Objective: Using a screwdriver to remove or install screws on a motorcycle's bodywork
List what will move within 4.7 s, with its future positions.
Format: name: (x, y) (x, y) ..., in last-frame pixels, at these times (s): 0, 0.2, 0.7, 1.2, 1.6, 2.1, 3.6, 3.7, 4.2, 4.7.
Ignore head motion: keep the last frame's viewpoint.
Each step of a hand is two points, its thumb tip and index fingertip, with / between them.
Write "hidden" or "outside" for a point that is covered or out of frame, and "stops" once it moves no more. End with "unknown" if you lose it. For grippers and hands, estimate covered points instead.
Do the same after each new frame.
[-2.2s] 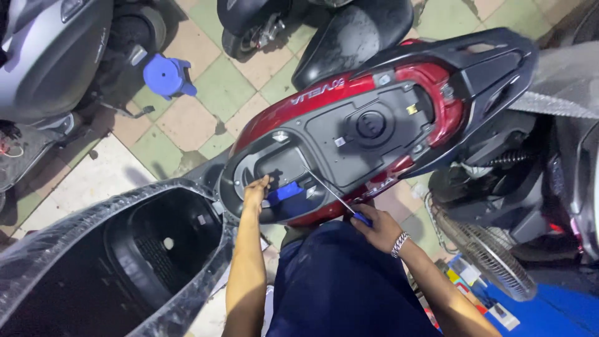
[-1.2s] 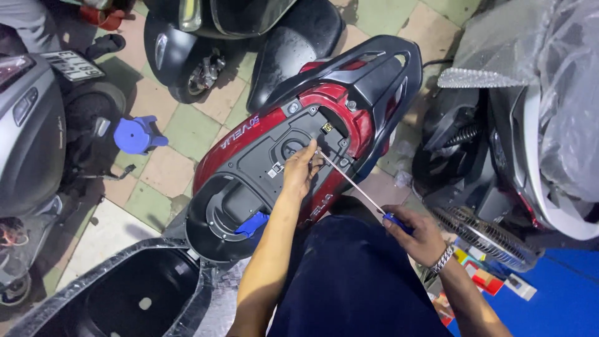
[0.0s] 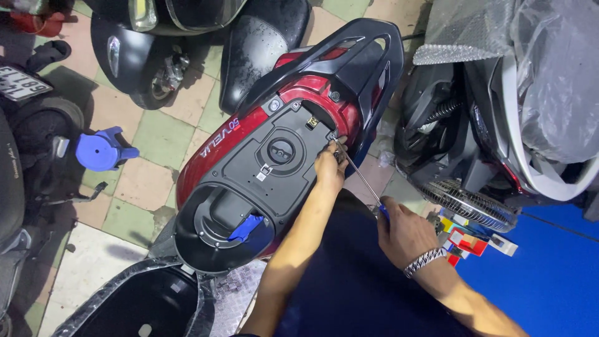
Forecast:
blue-handled screwdriver: (369, 186) (366, 182) (342, 157) (351, 161) (347, 160) (354, 157) (351, 183) (351, 185) (352, 192) (347, 193)
small metal screw: hidden hidden hidden hidden hidden hidden (283, 179) (279, 175) (285, 150) (283, 148)
left hand: (332, 141)/(344, 139) (333, 140)/(344, 137) (340, 141)/(341, 149) (342, 144)/(342, 150) (336, 141)/(332, 157) (340, 139)/(329, 158) (292, 169)/(295, 177) (290, 164)/(293, 171) (276, 140)/(288, 142) (276, 139)/(288, 141)
right hand: (380, 218)/(381, 203) (374, 211)/(378, 197) (352, 177)/(351, 168) (341, 186)/(364, 159) (339, 187)/(356, 156) (365, 173)/(359, 159) (370, 197)/(388, 199) (372, 202)/(379, 197) (372, 204)/(375, 202) (371, 201)/(371, 212)

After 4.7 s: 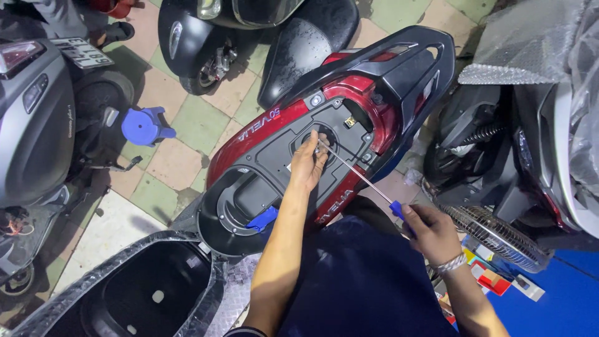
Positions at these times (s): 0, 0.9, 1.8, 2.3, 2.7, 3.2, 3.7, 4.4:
blue-handled screwdriver: (378, 192) (362, 125) hidden hidden hidden hidden hidden hidden
left hand: (315, 131)/(325, 135) (343, 102)/(356, 98) (342, 106)/(331, 112) (338, 105)/(330, 100) (336, 106)/(329, 98) (342, 108)/(335, 92) (344, 106)/(338, 92) (338, 107)/(332, 95)
right hand: (402, 203)/(400, 215) (367, 146)/(380, 136) (323, 112)/(324, 85) (333, 92)/(342, 96) (327, 89)/(335, 90) (310, 96)/(320, 99) (316, 97)/(325, 102) (327, 94)/(336, 99)

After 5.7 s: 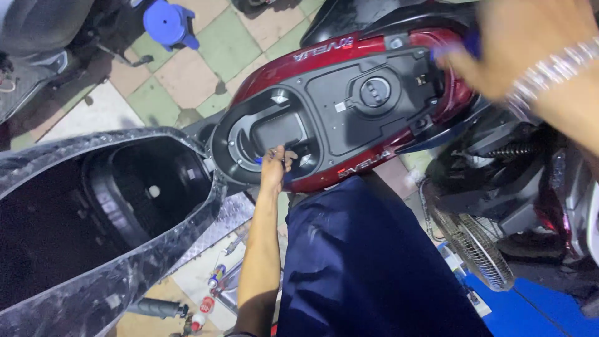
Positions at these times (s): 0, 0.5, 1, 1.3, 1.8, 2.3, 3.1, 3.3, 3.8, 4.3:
blue-handled screwdriver: (454, 51) (323, 196) (313, 224) (306, 230) (313, 219) (302, 187) (310, 191) (312, 195) (304, 187) (317, 186)
small metal screw: hidden (297, 141) (305, 153) (313, 169) hidden hidden hidden hidden hidden hidden
left hand: (282, 145)/(284, 150) (292, 125)/(295, 131) (308, 140)/(312, 145) (318, 156)/(322, 164) (326, 159)/(333, 167) (283, 148)/(276, 166) (304, 200)/(282, 213) (314, 199)/(298, 223) (309, 193)/(287, 201) (321, 216)/(313, 213)
right hand: (433, 60)/(484, 81) (326, 222)/(330, 220) (316, 246)/(308, 250) (301, 248)/(292, 255) (306, 222)/(296, 228) (306, 178)/(303, 182) (317, 174)/(314, 173) (315, 178)/(311, 172) (324, 172)/(322, 174) (324, 169)/(317, 169)

